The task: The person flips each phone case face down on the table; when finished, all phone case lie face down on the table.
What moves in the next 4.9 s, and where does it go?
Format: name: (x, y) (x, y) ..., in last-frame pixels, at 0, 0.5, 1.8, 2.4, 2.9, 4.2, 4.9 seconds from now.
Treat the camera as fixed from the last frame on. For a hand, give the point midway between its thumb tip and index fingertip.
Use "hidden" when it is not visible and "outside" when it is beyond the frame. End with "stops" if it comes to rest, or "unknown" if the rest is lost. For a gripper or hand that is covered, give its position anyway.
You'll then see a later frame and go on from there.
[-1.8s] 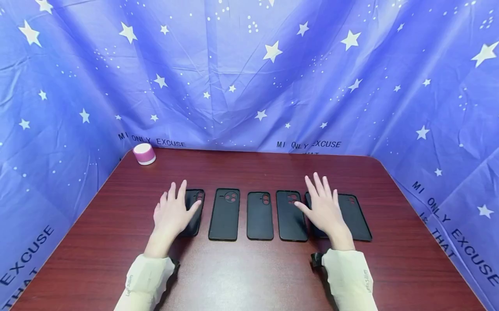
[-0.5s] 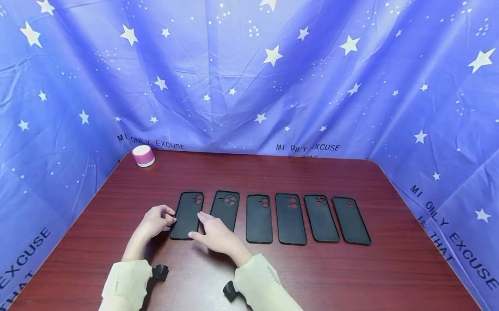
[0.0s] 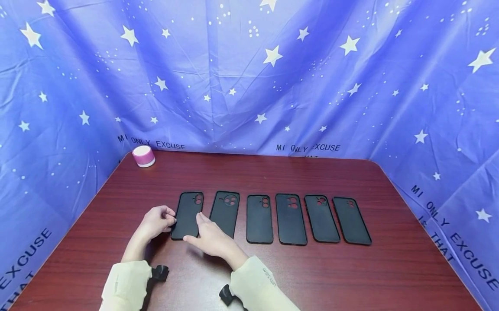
left hand: (175, 222) (180, 217) (191, 211) (190, 217) (186, 213) (185, 212) (201, 207)

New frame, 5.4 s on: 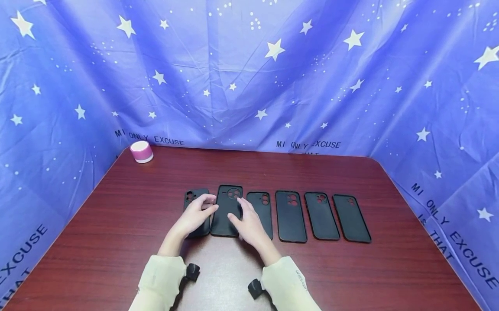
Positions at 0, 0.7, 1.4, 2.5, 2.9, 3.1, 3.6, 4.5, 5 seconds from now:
right hand: (236, 206) (238, 206) (237, 207) (232, 216) (231, 214) (231, 214) (231, 213) (234, 212) (238, 212)

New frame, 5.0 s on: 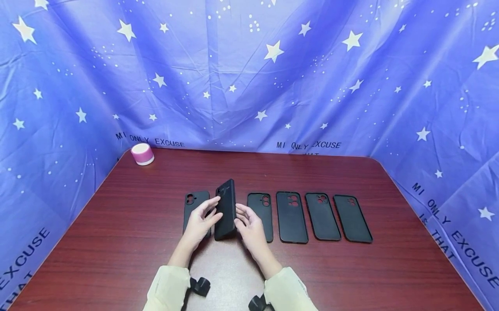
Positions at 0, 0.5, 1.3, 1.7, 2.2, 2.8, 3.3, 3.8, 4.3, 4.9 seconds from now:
left hand: (223, 207) (223, 207) (223, 206) (228, 203) (254, 206) (257, 207) (253, 206) (250, 206) (251, 205) (258, 205)
right hand: (238, 213) (240, 215) (241, 215) (253, 207) (276, 203) (273, 206) (274, 205) (271, 206) (266, 207) (263, 206)

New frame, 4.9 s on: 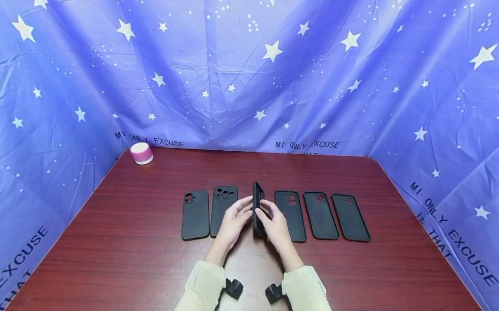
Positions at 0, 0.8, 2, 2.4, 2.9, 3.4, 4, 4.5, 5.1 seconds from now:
left hand: (256, 205) (260, 208) (256, 206) (255, 204) (270, 197) (283, 199) (288, 204) (285, 199) (283, 197)
right hand: (262, 205) (265, 203) (270, 209) (269, 208) (282, 194) (297, 194) (300, 200) (299, 199) (295, 199)

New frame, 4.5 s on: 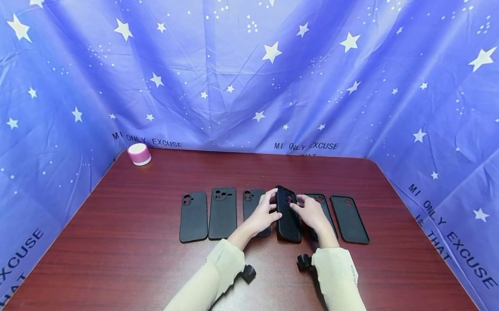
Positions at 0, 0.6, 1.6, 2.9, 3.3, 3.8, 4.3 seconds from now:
left hand: (284, 201) (282, 199) (286, 201) (286, 202) (285, 202) (289, 201) (307, 205)
right hand: (298, 201) (294, 201) (294, 196) (300, 203) (300, 203) (307, 200) (331, 200)

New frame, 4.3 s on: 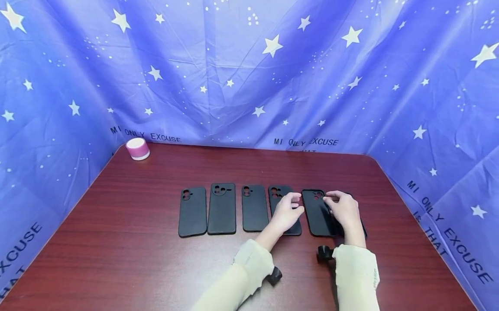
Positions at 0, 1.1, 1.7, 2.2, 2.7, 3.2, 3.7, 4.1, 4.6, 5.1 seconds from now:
left hand: (306, 202) (317, 210) (313, 209) (315, 207) stops
right hand: (330, 197) (331, 204) (329, 204) (322, 201) (319, 197) (320, 195) (325, 196) (324, 202) (326, 205) (342, 199)

